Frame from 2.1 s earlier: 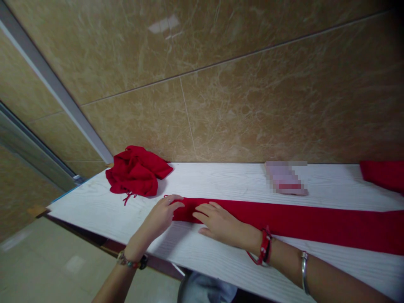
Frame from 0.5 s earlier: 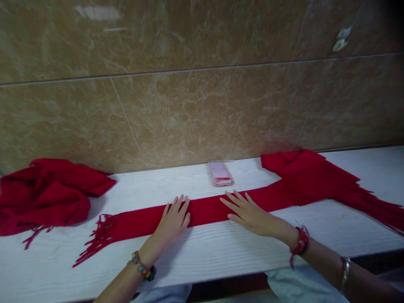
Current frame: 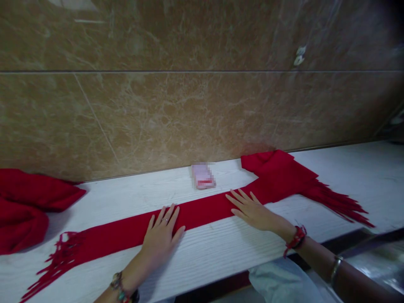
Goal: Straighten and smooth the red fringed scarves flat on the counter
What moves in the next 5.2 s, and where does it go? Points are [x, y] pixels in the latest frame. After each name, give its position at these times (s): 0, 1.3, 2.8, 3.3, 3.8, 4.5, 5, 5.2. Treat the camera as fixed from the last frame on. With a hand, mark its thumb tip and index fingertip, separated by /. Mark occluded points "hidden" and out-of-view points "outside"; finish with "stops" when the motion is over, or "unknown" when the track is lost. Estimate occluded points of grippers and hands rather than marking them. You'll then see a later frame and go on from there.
left hand: [181, 228]/[177, 209] [246, 201]/[236, 185] [133, 243]/[129, 225] [148, 227]/[141, 211] [159, 241]/[163, 225] [155, 234]/[158, 235] [161, 232]/[165, 229] [164, 232]/[169, 212]
right hand: [232, 211]/[226, 197] [263, 182]/[255, 173] [235, 206]/[226, 195] [190, 223]/[181, 207] [180, 236]/[169, 226] [187, 225]/[189, 229] [186, 234]/[177, 226] [185, 247]/[173, 226]

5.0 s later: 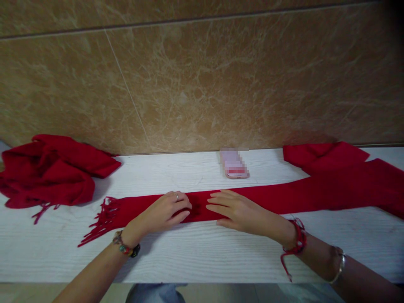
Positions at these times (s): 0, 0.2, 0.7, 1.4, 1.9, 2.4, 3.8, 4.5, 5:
left hand: [190, 215]/[193, 212] [192, 214]/[197, 195] [184, 218]/[187, 194] [150, 209]/[152, 192] [175, 206]/[177, 190] [189, 201]/[192, 186] [198, 215]/[203, 215] [196, 223]/[199, 222] [167, 221]/[173, 220]
right hand: [216, 223]/[207, 211] [215, 235]/[202, 211] [216, 237]/[201, 214] [193, 227]/[183, 205] [229, 219]/[217, 198] [286, 204]/[274, 185] [223, 217]/[220, 215] [224, 220]/[220, 218] [193, 222]/[193, 223]

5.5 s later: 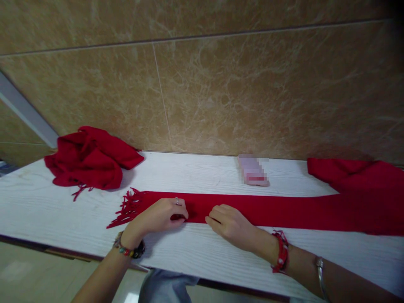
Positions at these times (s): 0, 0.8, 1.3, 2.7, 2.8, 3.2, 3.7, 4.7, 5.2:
long folded red fringed scarf: [263, 211] [263, 213] [260, 213] [262, 212] [262, 212] [264, 209] [264, 208] [272, 206] [271, 203]
left hand: [184, 219]/[187, 222] [140, 214]/[146, 216] [138, 219]/[144, 220] [167, 215]/[174, 199] [173, 213]/[179, 197] [189, 212]/[196, 196] [185, 205]/[192, 192] [256, 218]/[260, 200] [330, 218]/[331, 207]
right hand: [210, 221]/[210, 224] [187, 217]/[184, 219] [183, 225]/[182, 229] [220, 246]/[211, 217] [226, 238]/[219, 209] [233, 233]/[227, 207] [296, 227]/[292, 205] [386, 211]/[384, 190] [397, 199]/[383, 182]

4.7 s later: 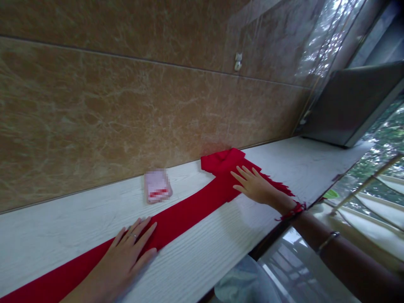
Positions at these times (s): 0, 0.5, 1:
left hand: [155, 249]/[160, 223] [211, 208]/[212, 198] [209, 208]/[212, 209]
right hand: [233, 187]/[230, 173] [236, 176]/[230, 167] [239, 171]/[232, 162]

